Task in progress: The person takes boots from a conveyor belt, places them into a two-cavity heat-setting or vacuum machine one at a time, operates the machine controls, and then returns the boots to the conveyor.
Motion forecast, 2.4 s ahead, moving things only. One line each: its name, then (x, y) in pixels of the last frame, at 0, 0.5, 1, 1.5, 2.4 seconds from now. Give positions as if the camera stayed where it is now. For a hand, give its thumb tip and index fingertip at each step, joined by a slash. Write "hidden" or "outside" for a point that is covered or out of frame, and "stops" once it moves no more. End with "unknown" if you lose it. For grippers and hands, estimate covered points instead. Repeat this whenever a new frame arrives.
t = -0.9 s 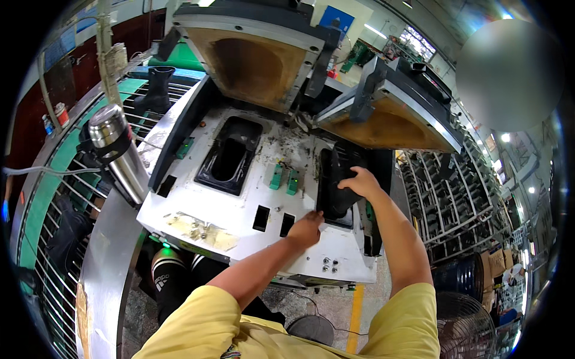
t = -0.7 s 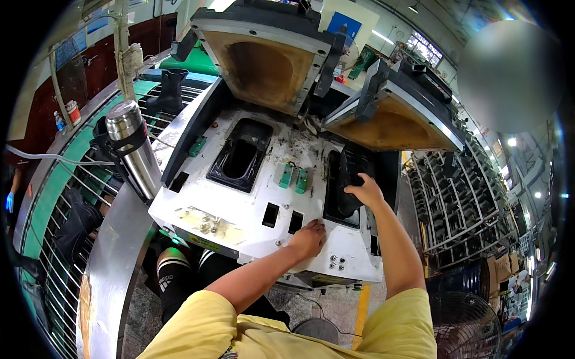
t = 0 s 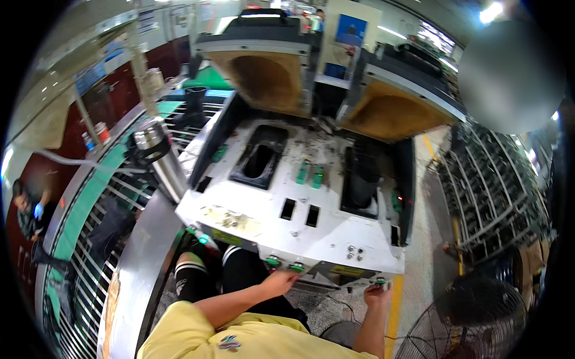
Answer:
black boot with strap: (111, 229) (111, 229) (111, 229) (106, 207) (121, 224)
left hand: (296, 279)/(298, 278) (224, 261)/(226, 260) (111, 266)/(112, 268) (114, 206)/(114, 198) (72, 271)/(76, 267)
right hand: (391, 283)/(382, 286) (320, 290)/(319, 296) (254, 272)/(260, 274) (207, 279)/(213, 277) (139, 282)/(143, 281)

